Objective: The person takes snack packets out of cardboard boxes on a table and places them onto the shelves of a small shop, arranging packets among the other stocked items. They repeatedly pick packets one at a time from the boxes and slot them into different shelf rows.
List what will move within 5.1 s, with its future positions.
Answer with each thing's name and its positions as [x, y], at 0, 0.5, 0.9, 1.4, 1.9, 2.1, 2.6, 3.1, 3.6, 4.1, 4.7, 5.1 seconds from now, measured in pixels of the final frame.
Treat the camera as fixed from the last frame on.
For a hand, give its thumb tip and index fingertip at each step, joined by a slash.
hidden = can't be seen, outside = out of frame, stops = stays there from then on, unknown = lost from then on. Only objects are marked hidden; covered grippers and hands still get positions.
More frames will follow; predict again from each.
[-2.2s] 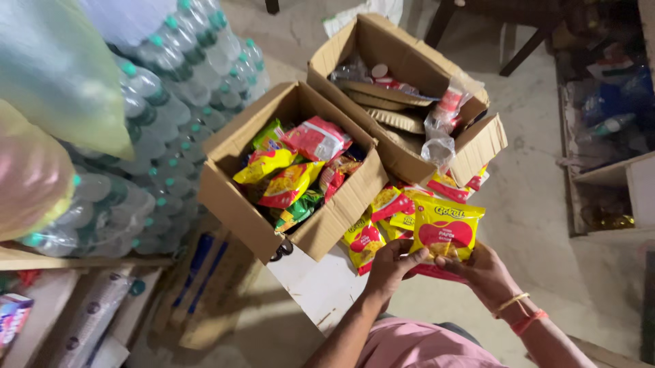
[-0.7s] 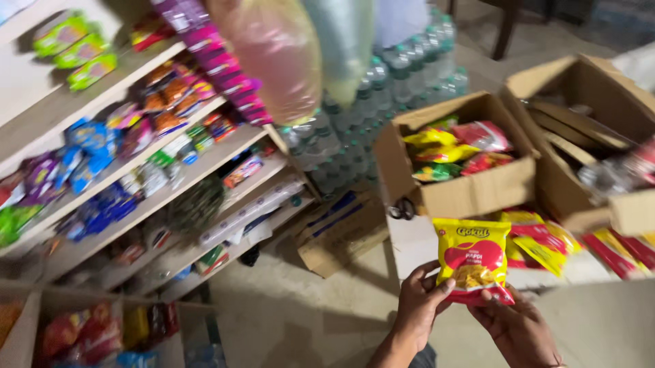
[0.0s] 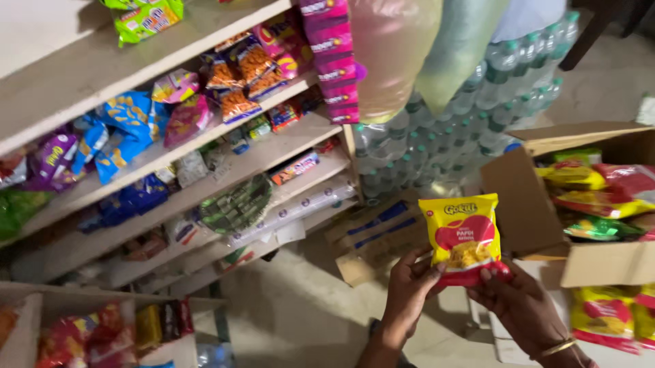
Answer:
yellow and red Gokul snack packet: [464, 240] [373, 189] [337, 172] [283, 141] [287, 125] [287, 103] [312, 48] [249, 8] [248, 14] [249, 11] outside outside
left hand: [440, 265]/[437, 246] [362, 214]/[356, 199] [333, 191]/[319, 180] [294, 175]/[292, 159] [272, 158]/[284, 127] [262, 134]/[275, 104] [226, 64]/[229, 44] [238, 72]/[251, 44] [227, 65]/[230, 41] [182, 54]/[176, 50] [154, 49]/[128, 7] [149, 46]/[131, 13]
right hand: [493, 279]/[482, 263] [402, 217]/[406, 192] [363, 169]/[370, 146] [285, 198]/[311, 131] [307, 167]/[303, 148] [314, 154]/[311, 123] [328, 83]/[346, 55] [277, 56]/[269, 6] [274, 69]/[259, 18] [275, 66]/[258, 15] [279, 21]/outside outside

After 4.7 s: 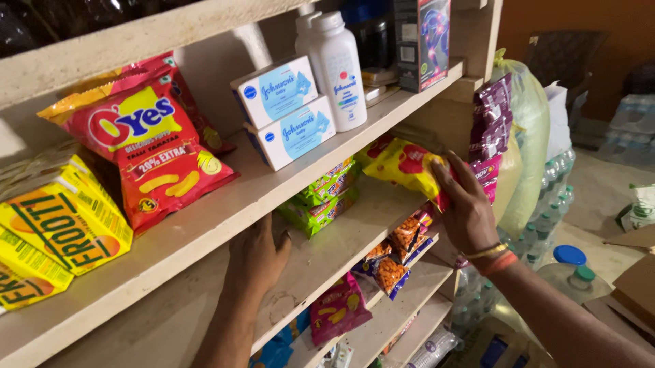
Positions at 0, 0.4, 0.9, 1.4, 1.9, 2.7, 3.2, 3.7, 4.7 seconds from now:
yellow and red Gokul snack packet: [409, 169] [395, 156] [399, 154] [400, 148] [393, 147] stops
left hand: [287, 236]/[266, 203] [286, 235]/[267, 208] [287, 236]/[270, 206] [287, 237]/[270, 212] [285, 237]/[271, 221] [283, 239]/[273, 229] [283, 240]/[273, 229] [283, 239]/[269, 220] [311, 291]/[287, 289]
right hand: [442, 193]/[433, 162] [407, 175]/[407, 132] [404, 181]/[402, 149] [415, 189]/[420, 162] [420, 173]/[411, 169] [409, 168]/[403, 150] [394, 207]/[396, 189] [384, 228]/[388, 197] [397, 256]/[396, 221]

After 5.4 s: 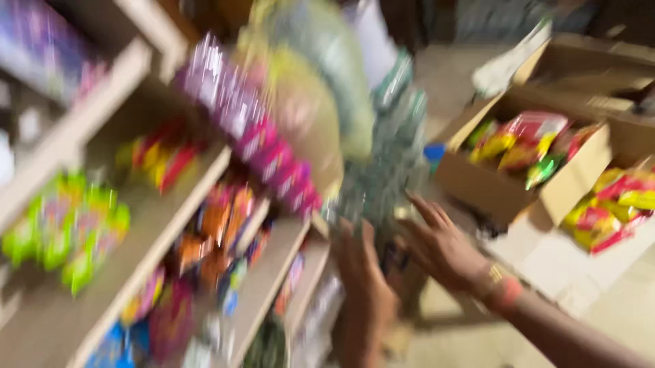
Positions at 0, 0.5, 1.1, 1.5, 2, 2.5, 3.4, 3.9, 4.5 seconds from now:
yellow and red Gokul snack packet: hidden outside outside outside outside outside outside [644, 219] [596, 224]
left hand: [397, 255]/[365, 227] [654, 285]/[645, 224] outside outside outside/[649, 224] outside outside [635, 205]/[615, 199] [618, 234]/[577, 227]
right hand: [403, 247]/[399, 220] outside outside outside outside outside outside [638, 229]/[607, 233] [600, 231]/[564, 229]

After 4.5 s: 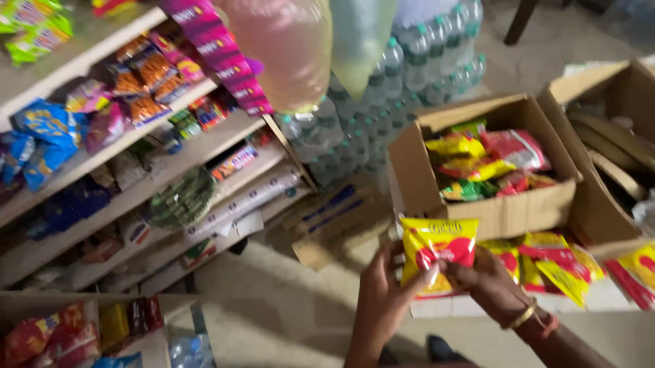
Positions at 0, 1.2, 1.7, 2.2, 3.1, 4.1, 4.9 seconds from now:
yellow and red Gokul snack packet: [438, 254] [212, 229] [255, 179] [212, 113] outside outside outside
left hand: [431, 267]/[416, 245] [168, 218]/[185, 221] [225, 186]/[230, 179] [210, 146]/[190, 111] [83, 12]/outside outside [140, 95]/[132, 73]
right hand: [453, 265]/[442, 249] [249, 242]/[249, 227] [288, 194]/[286, 183] [251, 138]/[251, 124] [176, 89]/[137, 40] [175, 92]/[124, 37] [177, 121]/[163, 78]

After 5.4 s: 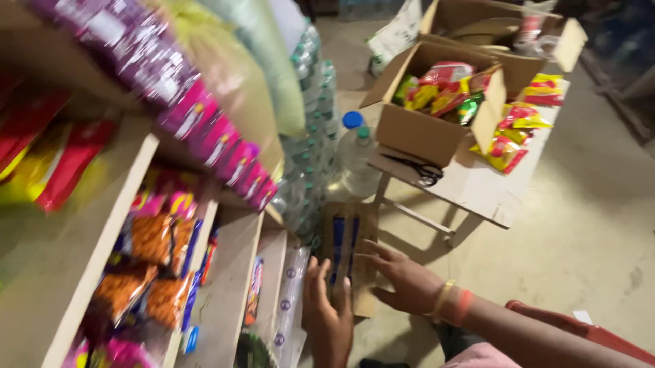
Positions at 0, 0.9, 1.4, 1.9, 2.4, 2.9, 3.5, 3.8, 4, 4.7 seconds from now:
yellow and red Gokul snack packet: [525, 117] [525, 117] [525, 117] [525, 117] [525, 117] [527, 118] [571, 110] [561, 127] [558, 130] [523, 140]
left hand: [347, 284]/[325, 264] [489, 246]/[479, 223] [552, 202]/[546, 183] [575, 170]/[570, 156] [516, 168]/[507, 158] [535, 162]/[521, 156] [535, 148]/[521, 146] [543, 117]/[530, 125] [542, 120]/[532, 127] [499, 151]/[502, 153]
right hand: [379, 295]/[360, 257] [525, 245]/[517, 218] [568, 222]/[562, 203] [589, 181]/[588, 164] [560, 139]/[552, 144] [537, 114]/[534, 123] [589, 99]/[575, 102] [575, 99]/[556, 105] [555, 102]/[539, 107] [549, 119]/[535, 126]

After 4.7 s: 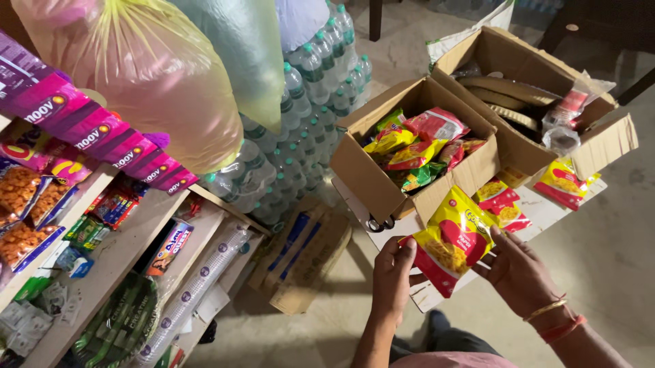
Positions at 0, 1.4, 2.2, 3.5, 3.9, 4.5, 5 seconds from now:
yellow and red Gokul snack packet: [453, 240] [403, 236] [258, 302] [173, 223] [104, 194] outside outside
left hand: [410, 242]/[419, 244] [359, 280]/[370, 271] [238, 319]/[245, 305] [136, 260]/[101, 236] [101, 253]/[63, 220] outside outside
right hand: [498, 231]/[483, 230] [420, 250]/[410, 248] [283, 323]/[284, 297] [215, 223]/[210, 215] [152, 209]/[149, 186] [38, 209]/[29, 164] [66, 200]/outside

